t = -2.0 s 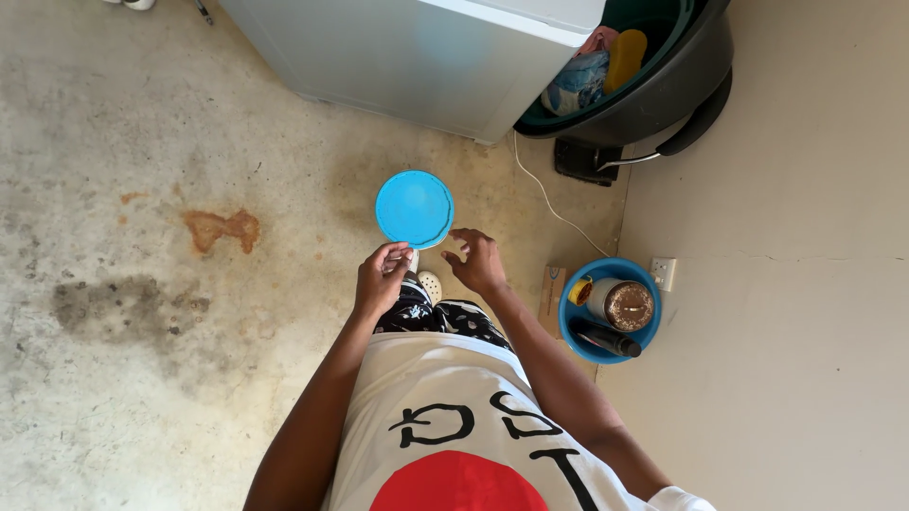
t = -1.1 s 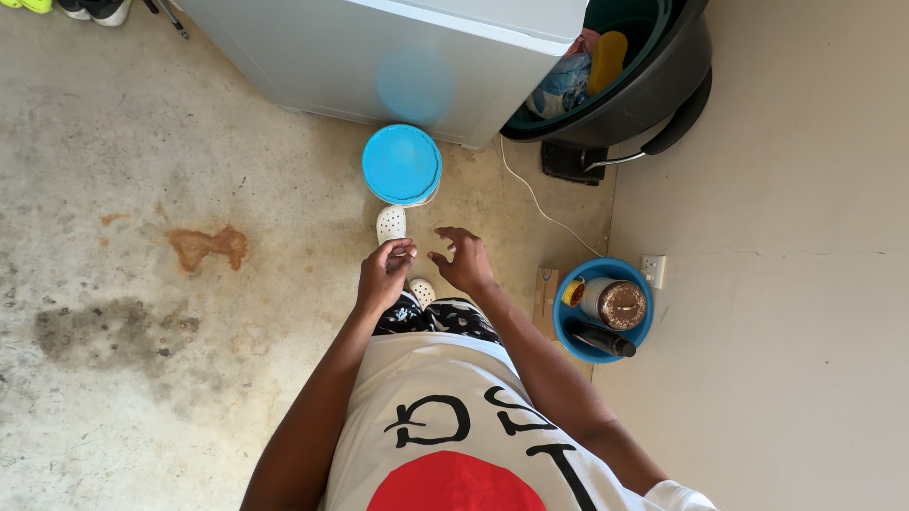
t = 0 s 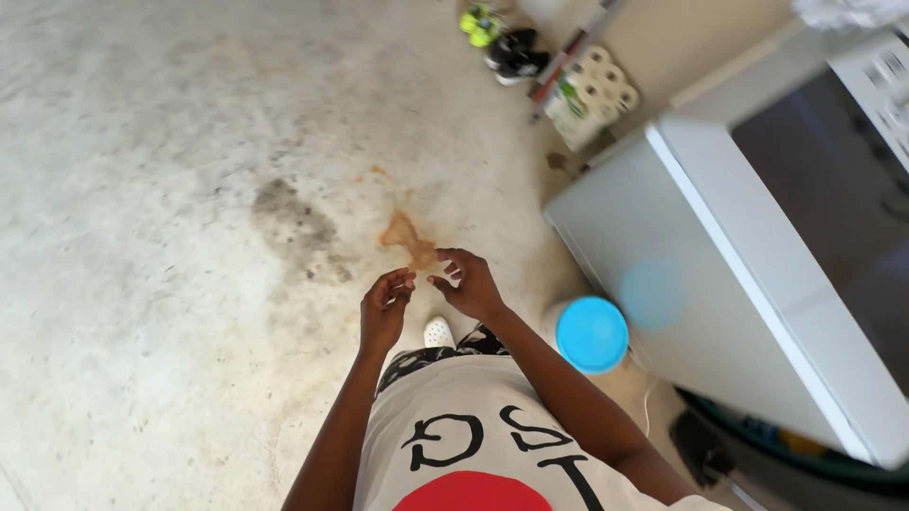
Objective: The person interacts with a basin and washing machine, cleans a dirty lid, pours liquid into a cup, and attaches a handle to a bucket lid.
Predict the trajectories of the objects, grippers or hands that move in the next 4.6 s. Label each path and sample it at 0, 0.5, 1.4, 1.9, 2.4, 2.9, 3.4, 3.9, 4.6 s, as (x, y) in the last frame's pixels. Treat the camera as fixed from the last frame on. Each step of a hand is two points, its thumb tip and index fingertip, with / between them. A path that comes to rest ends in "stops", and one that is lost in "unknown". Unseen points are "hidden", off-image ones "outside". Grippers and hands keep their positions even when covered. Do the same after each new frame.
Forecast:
left hand: (409, 287)/(407, 272) (278, 277)/(273, 259) (20, 3)/outside outside outside outside outside outside outside
right hand: (430, 281)/(436, 252) (286, 271)/(283, 242) outside outside outside outside outside outside outside

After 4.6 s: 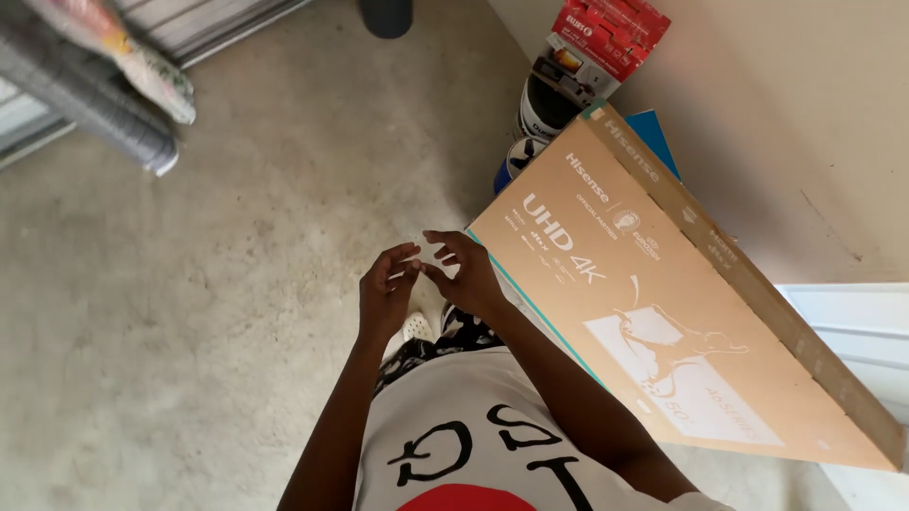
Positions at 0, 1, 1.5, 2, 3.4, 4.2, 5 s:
red Ellies cardboard box: (599, 50) (599, 50) (599, 50) (599, 50) (636, 76) (601, 29) outside
left hand: (415, 263)/(411, 246) outside/(471, 0) outside outside (622, 47)/(602, 35) outside outside
right hand: (423, 269)/(426, 234) outside outside outside (671, 83)/(685, 105) (640, 23)/(652, 47) outside

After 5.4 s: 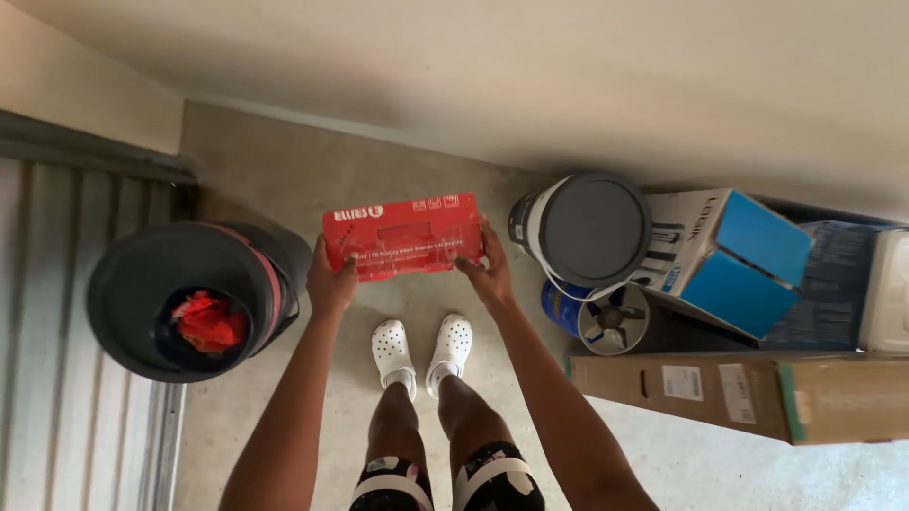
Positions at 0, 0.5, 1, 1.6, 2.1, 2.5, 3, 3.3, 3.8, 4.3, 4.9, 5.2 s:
red Ellies cardboard box: (403, 237) (411, 214) (413, 223) (362, 405) stops
paint bucket with dark grey lid and white handle: (587, 230) (587, 230) (587, 230) (587, 230) (587, 230) (587, 230) (587, 230) (587, 230) (587, 230) (468, 288) (474, 288) (475, 296)
left hand: (353, 255)/(326, 231) (367, 230)/(346, 198) (386, 235)/(370, 205) (504, 277)/(494, 244) (584, 321)/(577, 275) (520, 375)/(515, 336) (456, 391)/(464, 362) (470, 367)/(485, 342) (465, 359)/(484, 339) (493, 328)/(495, 310) (480, 332)/(481, 315) (471, 332)/(476, 317)
right hand: (453, 256)/(483, 217) (448, 244)/(465, 212) (439, 252)/(454, 221) (494, 289)/(510, 255) (557, 337)/(588, 301) (520, 388)/(558, 365) (457, 400)/(481, 386) (473, 361)/(494, 353) (495, 349)/(492, 339) (488, 335)/(475, 330) (466, 335)/(456, 330) (468, 340)/(450, 337)

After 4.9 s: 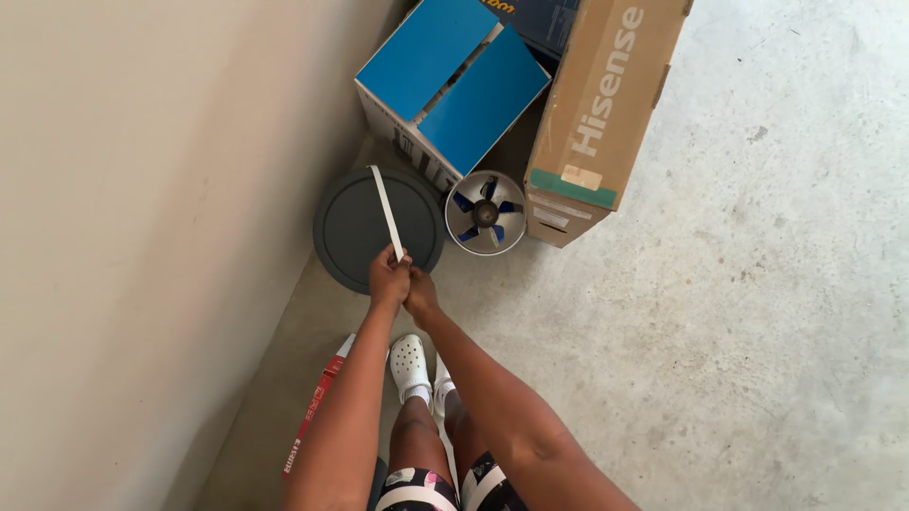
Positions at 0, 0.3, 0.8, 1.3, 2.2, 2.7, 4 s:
paint bucket with dark grey lid and white handle: (378, 230) (383, 235) (392, 258) (402, 287) (546, 411) (698, 400) outside
left hand: (408, 257)/(400, 244) (403, 263)/(399, 249) (398, 276)/(402, 273) (395, 288)/(397, 289) (546, 385)/(541, 383) (671, 370)/(669, 365) (901, 162)/(907, 164)
right hand: (401, 269)/(393, 273) (403, 271)/(393, 282) (408, 291)/(401, 308) (401, 315)/(400, 326) (545, 429)/(538, 445) (723, 409)/(698, 424) outside

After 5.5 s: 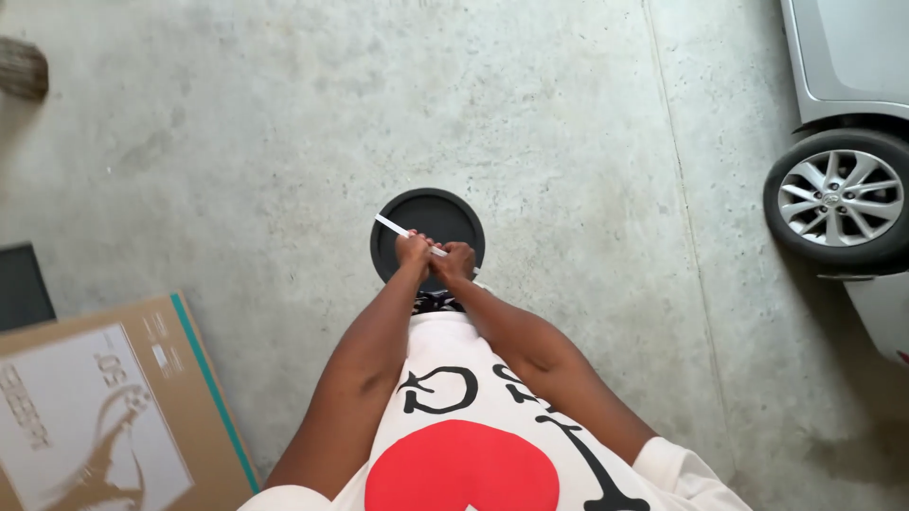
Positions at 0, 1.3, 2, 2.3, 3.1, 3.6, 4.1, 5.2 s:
paint bucket with dark grey lid and white handle: (428, 241) outside outside outside outside outside outside outside
left hand: (416, 232)/(418, 232) outside outside outside outside outside outside outside
right hand: (427, 248)/(439, 255) outside outside outside outside outside outside outside

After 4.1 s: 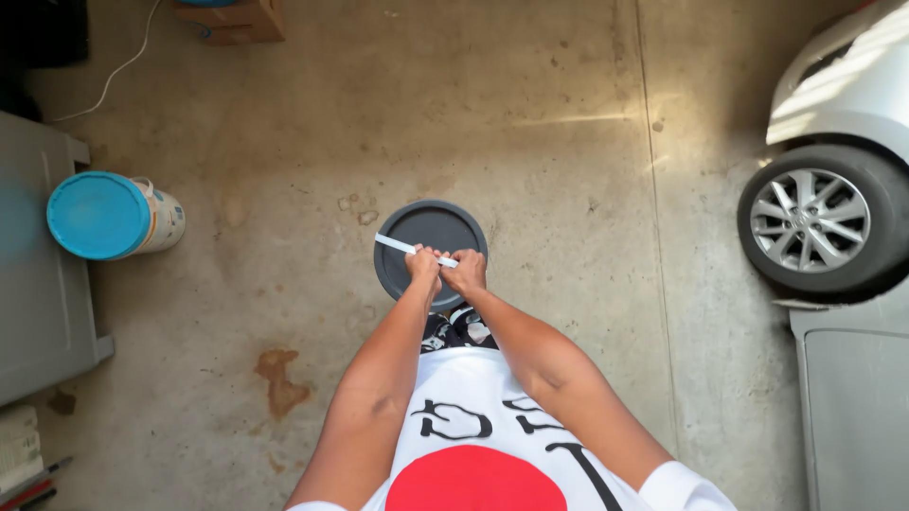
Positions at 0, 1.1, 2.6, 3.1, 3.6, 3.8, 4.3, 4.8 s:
paint bucket with dark grey lid and white handle: (430, 254) (413, 98) outside outside outside outside outside outside
left hand: (424, 246)/(423, 245) (397, 117)/(405, 118) (399, 16)/(409, 24) (405, 4)/(407, 12) (401, 15)/(405, 24) (403, 14)/(407, 21) outside outside
right hand: (440, 251)/(447, 257) (424, 99)/(429, 104) outside outside outside (437, 9)/outside outside outside

